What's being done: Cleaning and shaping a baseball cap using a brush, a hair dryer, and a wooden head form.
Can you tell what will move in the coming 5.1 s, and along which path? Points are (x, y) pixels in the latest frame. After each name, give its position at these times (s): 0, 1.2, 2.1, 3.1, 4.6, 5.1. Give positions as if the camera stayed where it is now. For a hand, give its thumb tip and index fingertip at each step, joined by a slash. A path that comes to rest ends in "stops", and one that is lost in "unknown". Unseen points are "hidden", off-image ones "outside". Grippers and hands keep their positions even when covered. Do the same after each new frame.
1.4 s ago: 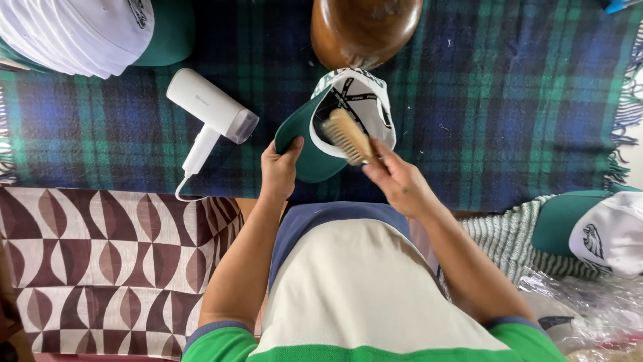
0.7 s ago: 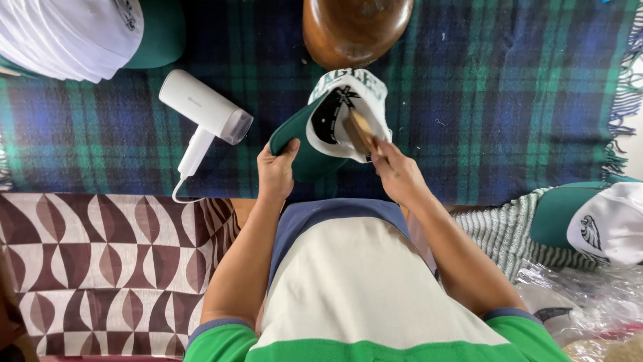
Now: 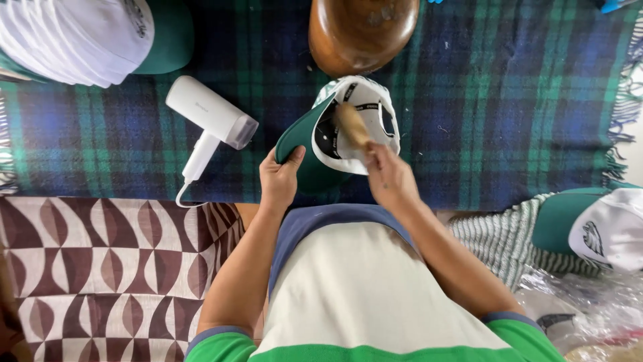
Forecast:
white baseball cap with green brim: (340, 131) (340, 133) (338, 124) (343, 137) (343, 128) (342, 145)
wooden bristle brush: (355, 129) (348, 147) (361, 141) (348, 148) (376, 137) (374, 62)
left hand: (303, 147)/(301, 145) (313, 143)/(310, 140) (300, 140)/(295, 142) (314, 156)/(310, 154) (304, 135)/(303, 129) (332, 107)/(329, 96)
right hand: (369, 158)/(368, 148) (365, 167)/(362, 150) (385, 165)/(383, 145) (355, 145)/(348, 139) (383, 166)/(385, 150) (373, 108)/(391, 97)

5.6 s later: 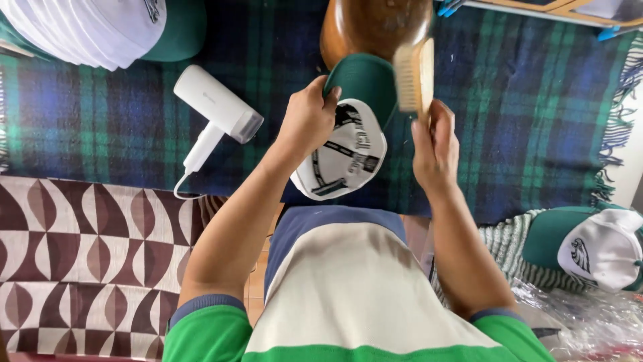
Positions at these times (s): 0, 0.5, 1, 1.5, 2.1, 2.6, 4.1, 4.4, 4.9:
white baseball cap with green brim: (347, 131) (375, 122) (378, 109) (387, 120) (386, 111) (376, 117) (377, 123) (372, 117) (370, 118)
wooden bristle brush: (418, 82) (361, 163) (384, 117) (364, 164) (355, 165) (371, 150) (379, 125) (378, 126) (361, 176)
left hand: (337, 87)/(336, 97) (374, 89)/(377, 80) (363, 80)/(366, 66) (361, 98)/(365, 83) (377, 86)/(384, 66) (369, 86)/(370, 70) (368, 93)/(367, 75) (354, 93)/(353, 76) (360, 82)/(366, 65)
right hand: (412, 126)/(420, 109) (385, 175)/(371, 160) (397, 151)/(384, 137) (384, 167)/(377, 158) (374, 173)/(357, 154) (386, 171)/(376, 155) (388, 153)/(385, 135) (383, 170)/(383, 164) (383, 187)/(386, 184)

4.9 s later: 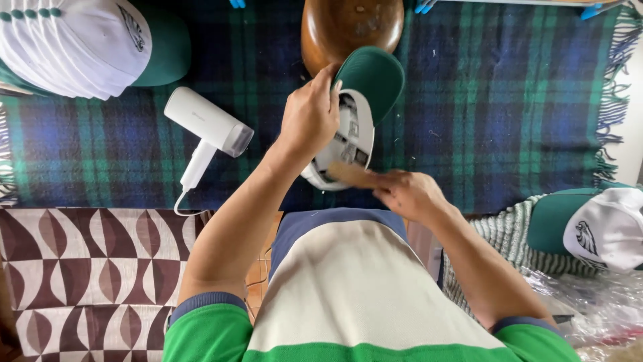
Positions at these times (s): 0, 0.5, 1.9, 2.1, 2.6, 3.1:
wooden bristle brush: (354, 176) (355, 145) (352, 169) (365, 139) (357, 122) (348, 148)
left hand: (340, 84)/(344, 67) (337, 95)/(336, 80) (355, 82)/(352, 62) (352, 84)/(351, 66) (348, 74)/(345, 63) (346, 75)/(343, 80)
right hand: (376, 185)/(379, 181) (372, 170)/(374, 165) (380, 181)/(368, 173) (380, 163)/(371, 150) (383, 145)/(368, 128) (386, 165)/(361, 151)

